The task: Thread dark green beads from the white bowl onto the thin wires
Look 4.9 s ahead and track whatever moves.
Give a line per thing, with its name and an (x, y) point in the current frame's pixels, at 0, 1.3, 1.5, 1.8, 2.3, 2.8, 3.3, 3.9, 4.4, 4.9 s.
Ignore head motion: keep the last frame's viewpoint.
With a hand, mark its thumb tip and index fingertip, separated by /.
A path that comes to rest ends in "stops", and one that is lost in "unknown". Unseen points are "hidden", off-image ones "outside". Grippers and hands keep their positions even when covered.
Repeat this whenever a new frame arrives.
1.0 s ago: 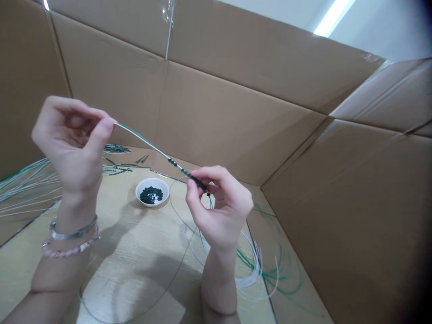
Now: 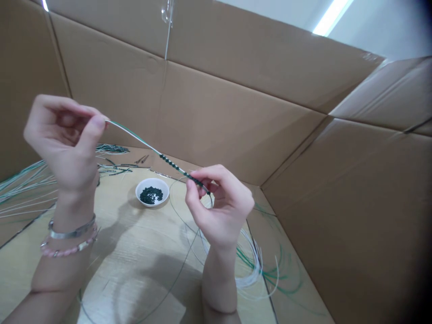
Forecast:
thin green and white wires strung with beads: (175, 167) (173, 163) (173, 164) (173, 164) (173, 164) (172, 163) (168, 165) (181, 154) (185, 168) (193, 164)
left hand: (111, 125)/(89, 112) (105, 125)/(83, 110) (112, 119)/(86, 115) (110, 119)/(85, 115) (110, 116)/(85, 114) (108, 119)/(83, 112) (104, 121)/(80, 108) (121, 128)/(107, 114) (163, 152)/(162, 149) (170, 168)/(168, 169)
right hand: (189, 183)/(190, 179) (192, 183)/(192, 178) (191, 183)/(191, 179) (192, 183)/(192, 179) (191, 186)/(190, 178) (191, 187)/(190, 180) (191, 197)/(185, 170) (190, 185)/(187, 158) (187, 165)/(188, 155) (186, 154)/(184, 159)

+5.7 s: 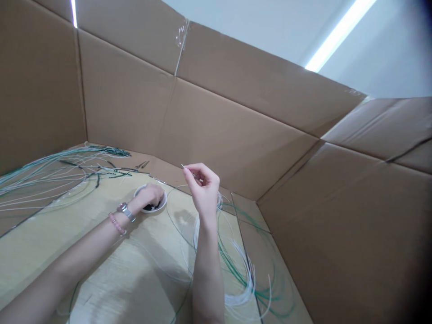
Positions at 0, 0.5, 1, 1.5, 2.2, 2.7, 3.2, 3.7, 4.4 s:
thin green and white wires strung with beads: (198, 179) (198, 183) (197, 188) (196, 185) (205, 191) (207, 198) (207, 197) (206, 198) (210, 221)
dark green bead: hidden hidden (177, 169) (177, 167) (187, 180) stops
left hand: (167, 200)/(166, 196) (177, 164)/(177, 163) (181, 171)/(178, 169) (180, 171)/(177, 167) (189, 180)/(189, 179) (192, 183)/(188, 179) (192, 183)/(189, 180) (192, 188)/(197, 186) (187, 179)/(192, 179)
right hand: (185, 169)/(184, 173) (184, 173)/(181, 178) (181, 176)/(180, 184) (185, 175)/(181, 180) (195, 190)/(195, 186) (193, 191)/(193, 188) (191, 188)/(193, 186) (191, 188)/(191, 185) (196, 191)/(189, 190)

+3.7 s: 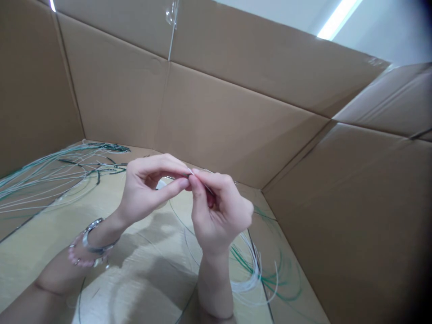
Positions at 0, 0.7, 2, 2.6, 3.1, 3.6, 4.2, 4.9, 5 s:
thin green and white wires strung with beads: (206, 190) (211, 214) (200, 198) (192, 176) (197, 171) (200, 173) (209, 176) (197, 187) (197, 188)
left hand: (190, 180)/(195, 177) (184, 170)/(189, 169) (176, 161)/(177, 165) (181, 162)/(179, 167) (166, 194)/(163, 192) unknown
right hand: (189, 180)/(188, 177) (194, 183)/(186, 182) (194, 182)/(193, 183) (188, 162)/(187, 169) (194, 165)/(192, 168) (193, 169)/(190, 166) (202, 176)/(198, 172) (192, 183)/(186, 184) (192, 183)/(186, 185)

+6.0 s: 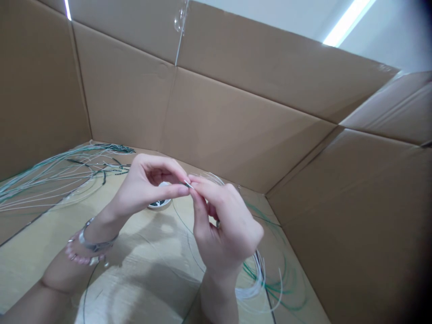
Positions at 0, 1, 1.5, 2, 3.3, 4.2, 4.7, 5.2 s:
thin green and white wires strung with beads: (205, 198) (205, 200) (205, 200) (206, 201) (202, 192) (182, 191) (187, 183) (229, 172)
left hand: (192, 191)/(189, 184) (187, 187)/(189, 182) (186, 186)/(189, 182) (186, 188)/(189, 182) (187, 183)/(187, 184) (160, 144)/(162, 145) (182, 153)/(192, 155) (200, 188)/(200, 196)
right hand: (197, 187)/(192, 190) (201, 186)/(195, 189) (201, 187)/(195, 189) (202, 187)/(195, 190) (194, 186)/(189, 181) (180, 179)/(178, 177) (195, 164)/(195, 166) (256, 160)/(250, 161)

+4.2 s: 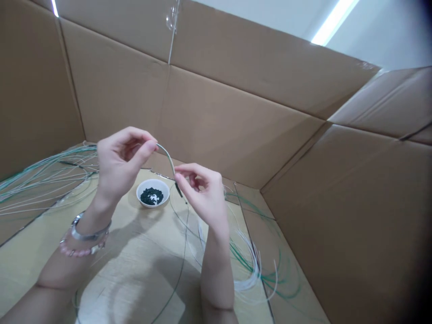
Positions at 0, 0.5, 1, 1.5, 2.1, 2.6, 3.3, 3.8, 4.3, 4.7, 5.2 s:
thin green and white wires strung with beads: (178, 188) (183, 180) (224, 168) (217, 168) (206, 168) (195, 164) (186, 156) (191, 160) (195, 167) (194, 167) (195, 180)
left hand: (155, 142)/(157, 143) (177, 151)/(187, 153) (196, 185)/(197, 193) (199, 175)/(192, 180) (191, 169)/(191, 179) (183, 160)/(183, 171) (176, 154)/(177, 164) (178, 158)/(177, 169) (179, 168)/(179, 182) (176, 167)/(174, 180) (172, 173)/(166, 192)
right hand: (175, 176)/(174, 175) (191, 162)/(190, 164) (249, 156)/(243, 157) (244, 156)/(242, 158) (225, 160)/(222, 158) (213, 164)/(201, 156) (200, 168)/(193, 159) (210, 177)/(202, 171) (213, 174)/(212, 170) (211, 176)/(211, 176) (215, 187)/(221, 190)

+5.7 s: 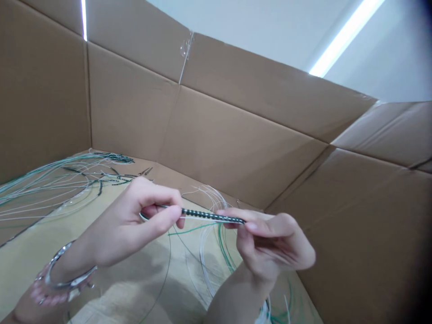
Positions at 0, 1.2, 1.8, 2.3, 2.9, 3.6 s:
thin green and white wires strung with beads: (211, 216) (209, 219) (211, 219) (208, 219) (201, 215) (202, 217)
left hand: (182, 208)/(176, 232) (184, 207)/(184, 218) (186, 207)/(189, 219) (204, 219)/(208, 217) (193, 211)/(195, 219) (195, 212)/(196, 220)
right hand: (236, 219)/(246, 231) (237, 221)/(243, 240) (240, 223)/(247, 242) (241, 220)/(244, 240) (234, 223)/(229, 228) (233, 233)/(217, 227)

